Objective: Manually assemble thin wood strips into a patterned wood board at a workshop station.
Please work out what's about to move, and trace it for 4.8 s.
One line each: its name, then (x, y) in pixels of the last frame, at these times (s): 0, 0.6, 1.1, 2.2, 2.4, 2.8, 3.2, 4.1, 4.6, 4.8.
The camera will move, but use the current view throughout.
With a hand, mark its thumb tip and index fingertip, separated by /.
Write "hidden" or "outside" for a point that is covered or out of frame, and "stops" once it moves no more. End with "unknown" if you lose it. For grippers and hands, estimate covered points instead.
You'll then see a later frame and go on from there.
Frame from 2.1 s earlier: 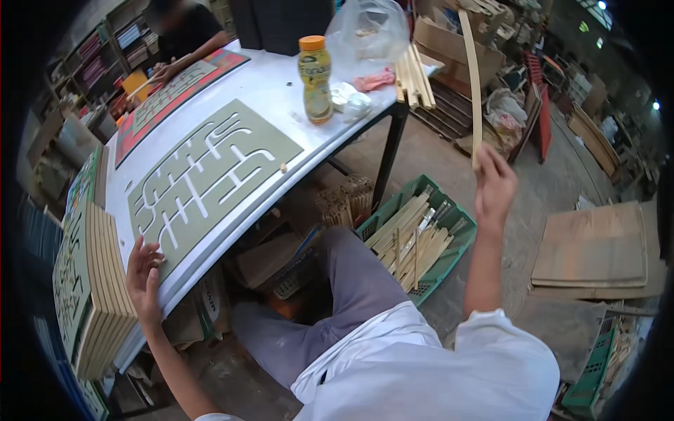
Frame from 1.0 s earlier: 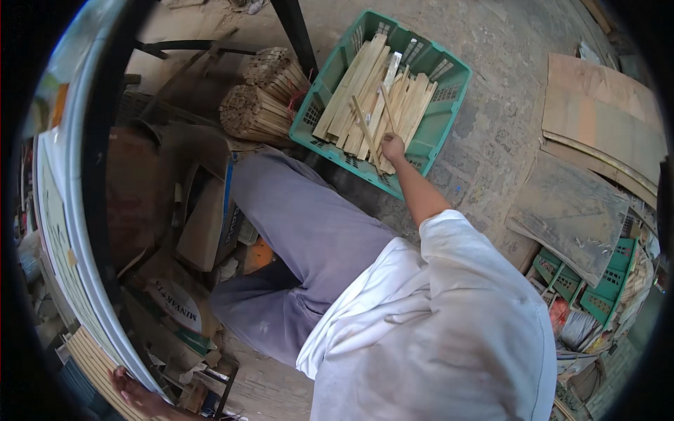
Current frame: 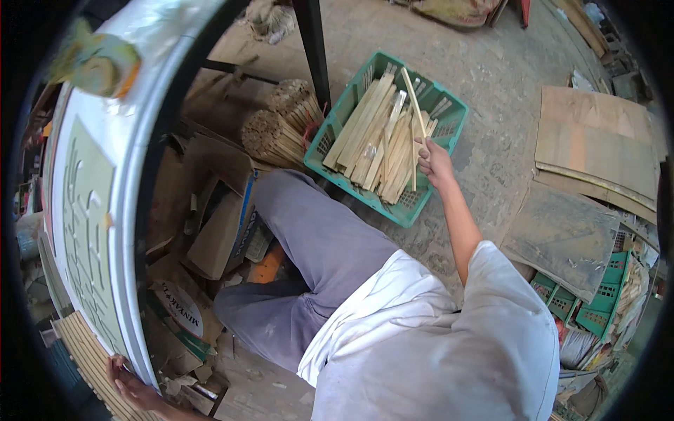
thin pale wood strip: (417, 109) (139, 326) (112, 306) (113, 304) (113, 303) (114, 302) (116, 302) (115, 293) (111, 301) (112, 302)
left hand: (115, 380)/(106, 356) (125, 375)/(119, 357) (130, 349)/(120, 346) (127, 358)/(128, 352) (129, 356)/(126, 349) (127, 354)/(117, 345) (119, 348)/(105, 336) (123, 345)/(120, 336) (124, 347)/(118, 343) (125, 348)/(120, 342)
right hand: (426, 140)/(416, 140) (149, 287)/(120, 288) (104, 240)/(95, 245) (61, 223)/(53, 231) (96, 215)/(94, 216) (103, 203)/(102, 208) (107, 209)/(103, 210) (106, 205)/(104, 202) (106, 216)/(101, 213) (109, 217)/(104, 216)

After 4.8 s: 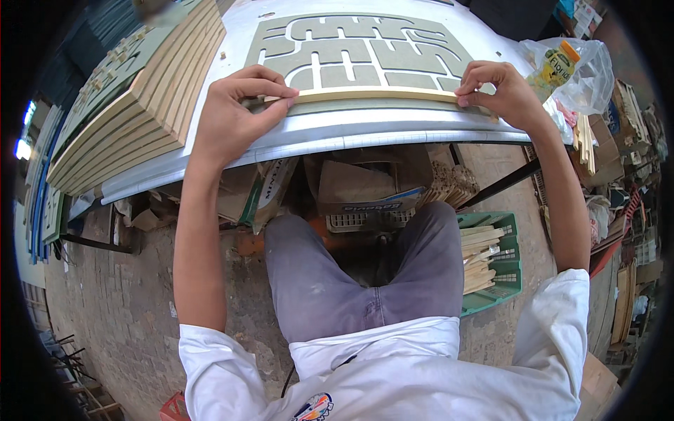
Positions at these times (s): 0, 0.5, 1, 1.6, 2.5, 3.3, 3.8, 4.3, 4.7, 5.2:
thin pale wood strip: (373, 93) (386, 73) (610, 175) hidden hidden hidden hidden hidden hidden hidden
thin pale wood strip: hidden hidden hidden hidden (500, 267) (471, 185) (373, 93) (364, 98) (359, 98) (368, 97)
left hand: (291, 103)/(295, 94) (268, 92)/(288, 56) (252, 89)/(269, 56) (226, 76)/(238, 56) (286, 217)/(296, 193) (331, 192)/(336, 180) (282, 95)/(288, 85) (276, 112)/(286, 102) (262, 106)/(281, 104) (259, 103)/(282, 101)
right hand: (461, 102)/(462, 97) (480, 93)/(471, 83) (603, 202)/(600, 199) (557, 233)/(552, 232) (503, 266)/(502, 266) (551, 177)/(546, 147) (465, 101)/(457, 93) (472, 104)/(463, 99) (471, 103)/(463, 98) (337, 124)/(345, 80)

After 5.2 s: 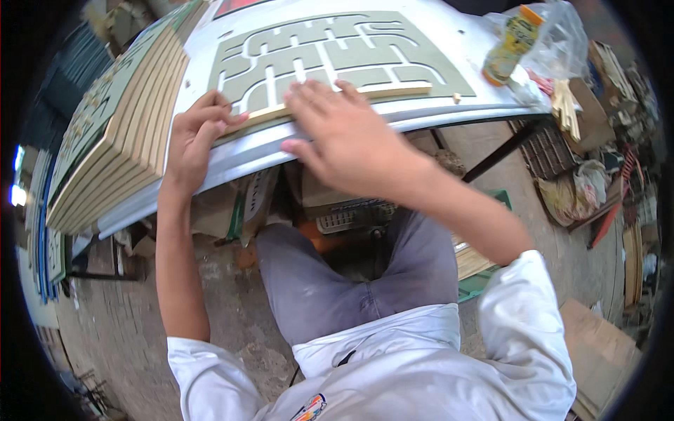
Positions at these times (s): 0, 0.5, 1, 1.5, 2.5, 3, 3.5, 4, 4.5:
thin pale wood strip: (324, 101) (328, 99) (327, 101) (328, 101) (313, 104) (322, 103) (321, 104) (355, 70) (352, 135)
left hand: (224, 124)/(246, 118) (229, 129)/(245, 114) (246, 135)/(253, 120) (230, 130)/(230, 113) (226, 140)/(232, 124) (304, 138)/(272, 103) (306, 136)/(273, 106) (248, 162)/(181, 125) (277, 132)/(257, 92)
right hand: (297, 132)/(299, 88) (299, 131)/(299, 97) (315, 142)/(316, 94) (406, 115)/(405, 74) (379, 113)/(376, 77) (360, 131)/(376, 82) (378, 99)/(372, 78) (432, 123)/(418, 119) (454, 169)/(442, 150)

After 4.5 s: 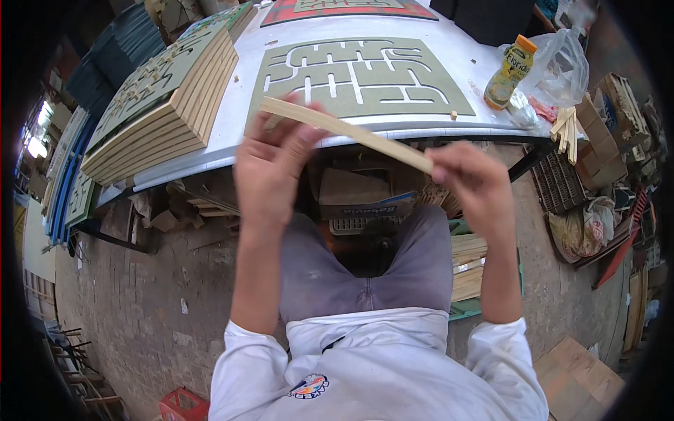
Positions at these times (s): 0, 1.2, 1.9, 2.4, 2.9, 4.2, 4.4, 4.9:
thin pale wood strip: (356, 133) (359, 112) (347, 111) stops
left hand: (303, 122)/(293, 95) (274, 128)/(286, 116) (261, 117)/(269, 109) (270, 122)/(274, 122) (271, 122)/(267, 120) (272, 129)/(273, 125) (273, 129)/(273, 125) (300, 140)/(309, 111)
right hand: (437, 169)/(428, 153) (442, 113)/(434, 105) (440, 113)/(434, 106) (442, 110)/(436, 107) (433, 107)/(426, 99) (425, 111)/(425, 108) (349, 125)/(362, 92) (315, 148)/(338, 103)

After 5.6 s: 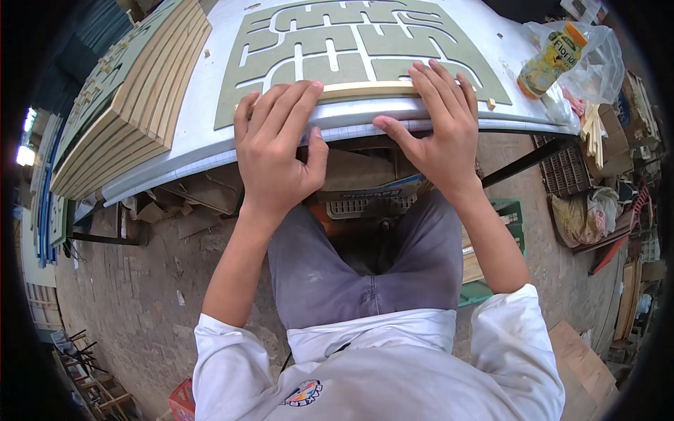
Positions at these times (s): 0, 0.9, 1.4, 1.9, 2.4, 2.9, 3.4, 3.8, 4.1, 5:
thin pale wood strip: (358, 89) (361, 88) (372, 82) (359, 85) (351, 90) (340, 92) (355, 83) (369, 43) (373, 36) (415, 261)
left hand: (312, 131)/(319, 86) (355, 130)/(364, 84) (284, 85)/(292, 62) (275, 106)/(274, 94) (250, 114)/(274, 98) (223, 123)/(243, 109) (225, 120)/(239, 91) (225, 92)/(226, 64) (245, 56)/(236, 38) (364, 271)/(356, 198)
right hand: (380, 118)/(414, 74) (545, 67)/(539, 57) (451, 78)/(444, 71) (449, 82)/(440, 74) (452, 86)/(443, 77) (454, 86)/(446, 80) (450, 79)/(441, 71) (433, 64)/(425, 57) (457, 95)/(437, 82) (464, 277)/(461, 269)

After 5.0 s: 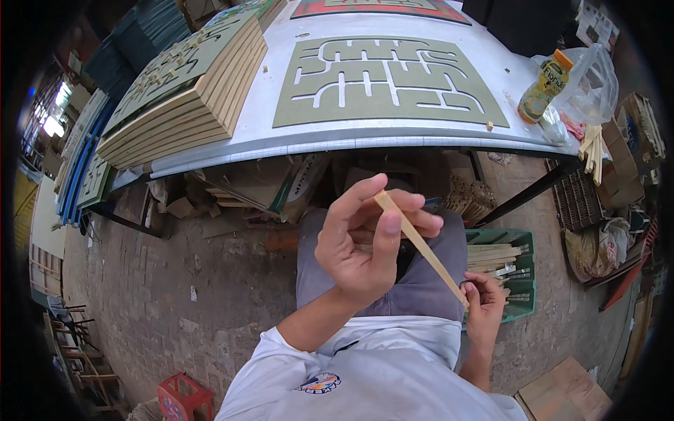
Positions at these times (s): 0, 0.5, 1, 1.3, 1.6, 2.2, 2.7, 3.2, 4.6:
thin pale wood strip: (423, 248) (418, 256) (408, 239) (417, 283) (414, 290) (429, 134) (493, 80) (492, 76) hidden
left hand: (382, 215)/(381, 168) (348, 189)/(381, 208) (376, 205)/(413, 238) (470, 265)/(452, 279) (462, 279)/(441, 289) (361, 236)/(350, 209) (370, 229)/(370, 225) (407, 229)/(406, 226) (444, 308)/(445, 304)
right hand: (469, 283)/(467, 274) (485, 276)/(482, 269) (481, 273)/(477, 258) (502, 284)/(506, 216) (503, 237)/(493, 200) (471, 192)/(468, 183) (505, 86)/(524, 90) (490, 94)/(498, 94) (458, 288)/(463, 285)

